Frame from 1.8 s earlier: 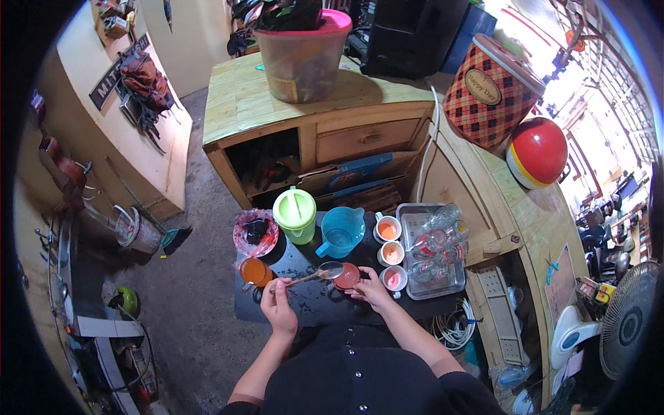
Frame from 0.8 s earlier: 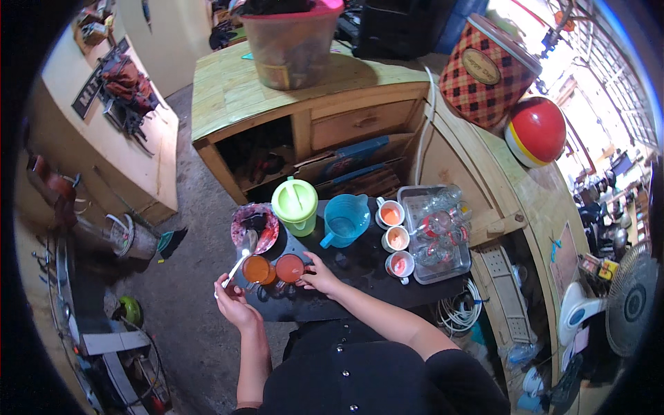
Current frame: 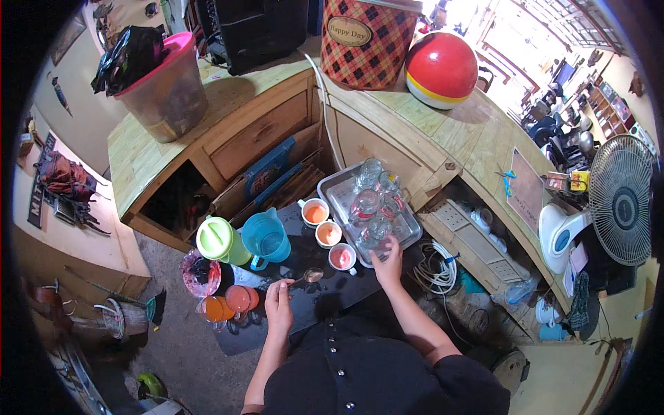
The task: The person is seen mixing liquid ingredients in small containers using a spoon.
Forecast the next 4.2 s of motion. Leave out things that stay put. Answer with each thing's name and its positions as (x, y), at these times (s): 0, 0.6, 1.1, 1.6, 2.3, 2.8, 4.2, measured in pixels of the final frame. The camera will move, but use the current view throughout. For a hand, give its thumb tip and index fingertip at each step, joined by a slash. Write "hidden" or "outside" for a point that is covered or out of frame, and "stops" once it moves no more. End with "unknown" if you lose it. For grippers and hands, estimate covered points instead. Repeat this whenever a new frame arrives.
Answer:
metal spoon: (300, 279) (304, 276) (285, 268) (280, 273) (260, 262) (278, 278) (286, 284)
clear glass jar mug: (378, 234) (379, 233) (355, 240) (367, 239) (336, 269) (313, 274) (312, 278)
left hand: (285, 284)/(293, 283) (286, 280)/(296, 280) (260, 282)/(274, 279) (252, 285)/(266, 282) (229, 276)/(242, 270) (247, 278)/(262, 281) (265, 282)/(276, 286)
right hand: (373, 253)/(389, 239) (371, 243)/(395, 228) (348, 252)/(373, 225) (393, 224)/(373, 221) (338, 254)/(347, 238) (311, 290)/(317, 249) (348, 258)/(352, 246)

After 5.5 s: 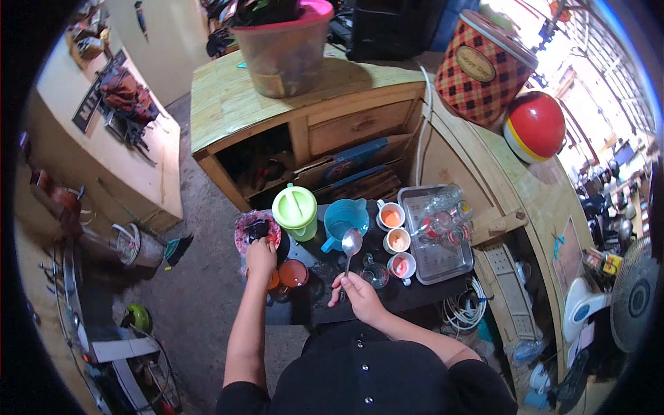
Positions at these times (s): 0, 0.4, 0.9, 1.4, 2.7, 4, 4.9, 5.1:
metal spoon: (348, 265) (390, 263) (395, 256) (414, 239) (425, 245) (421, 248) (421, 254) (422, 254)
small plastic bag of red syrup: hidden hidden (229, 221) (362, 225) (412, 206) (425, 216) (418, 215) (416, 210)
left hand: (272, 243)/(269, 242) (277, 236)/(270, 237) (239, 228)/(236, 223) (362, 218)/(373, 218) (426, 202)/(422, 198) (436, 193)/(426, 197) (436, 187)/(420, 193) (433, 184)/(417, 191)
right hand: (346, 280)/(338, 289) (386, 279)/(376, 285) (394, 271)/(383, 277) (419, 259)/(406, 268) (433, 262)/(419, 274) (430, 265)/(418, 278) (435, 273)/(422, 289) (437, 273)/(423, 291)

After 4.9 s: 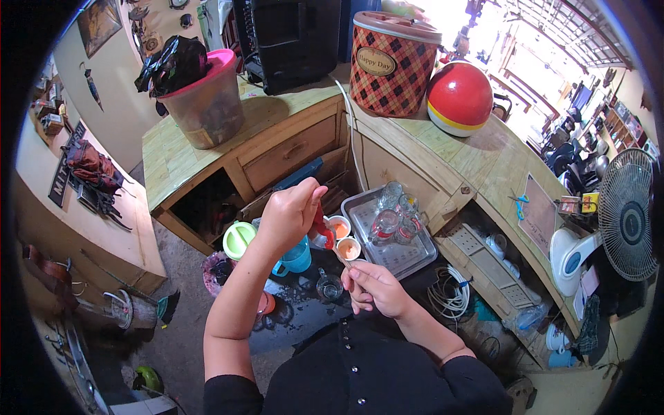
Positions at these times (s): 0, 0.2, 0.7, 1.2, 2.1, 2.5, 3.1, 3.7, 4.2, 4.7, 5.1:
metal spoon: (338, 255) (339, 255) (340, 254) (342, 259) (333, 268) (335, 266) (357, 258) (378, 260) (382, 247) (381, 249) (374, 252)
clear glass jar mug: (330, 288) (330, 288) (330, 288) (330, 288) (330, 288) (330, 288) (330, 288) (335, 274) (349, 230) (349, 227) (333, 227)
small plastic bag of red syrup: (317, 220) (315, 215) (313, 216) (313, 222) (228, 231) (216, 265) hidden hidden hidden hidden hidden
left hand: (326, 190)/(315, 200) (322, 188)/(313, 199) (317, 190)/(309, 201) (317, 194)/(312, 207) (221, 221)/(224, 230) (222, 269)/(216, 264) (329, 307)/(314, 283) (352, 285)/(329, 267) (367, 246)/(349, 217) (367, 245)/(355, 218) (355, 243)/(345, 229)
right hand: (356, 270)/(350, 288) (359, 269)/(352, 289) (361, 269)/(356, 291) (363, 274)/(360, 294) (355, 280)/(354, 299) (356, 277)/(353, 295) (371, 267)/(365, 273) (395, 267)/(395, 267) (401, 252)/(401, 251) (399, 254)/(398, 254) (393, 260)/(391, 259)

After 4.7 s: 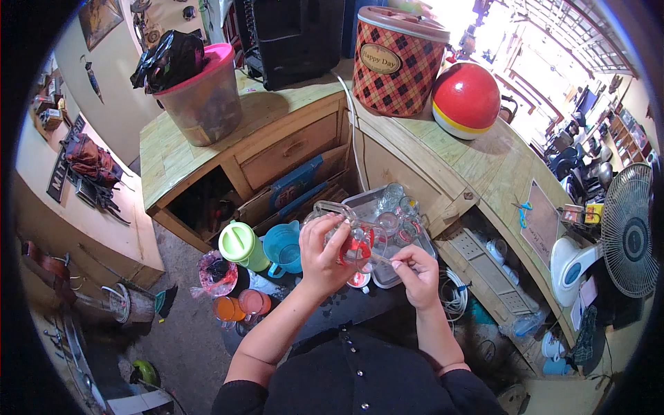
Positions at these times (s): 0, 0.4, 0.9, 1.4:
metal spoon: (379, 257) (372, 261) (373, 262) (364, 262)
clear glass jar mug: (345, 239) (328, 239) (328, 247) (325, 262)
left hand: (365, 252)/(353, 227) (352, 250)/(343, 238) (355, 252)/(341, 234) (344, 264)/(326, 225)
right hand: (397, 264)/(396, 264) (391, 270)/(389, 268) (392, 271)/(391, 270) (406, 274)/(396, 262)

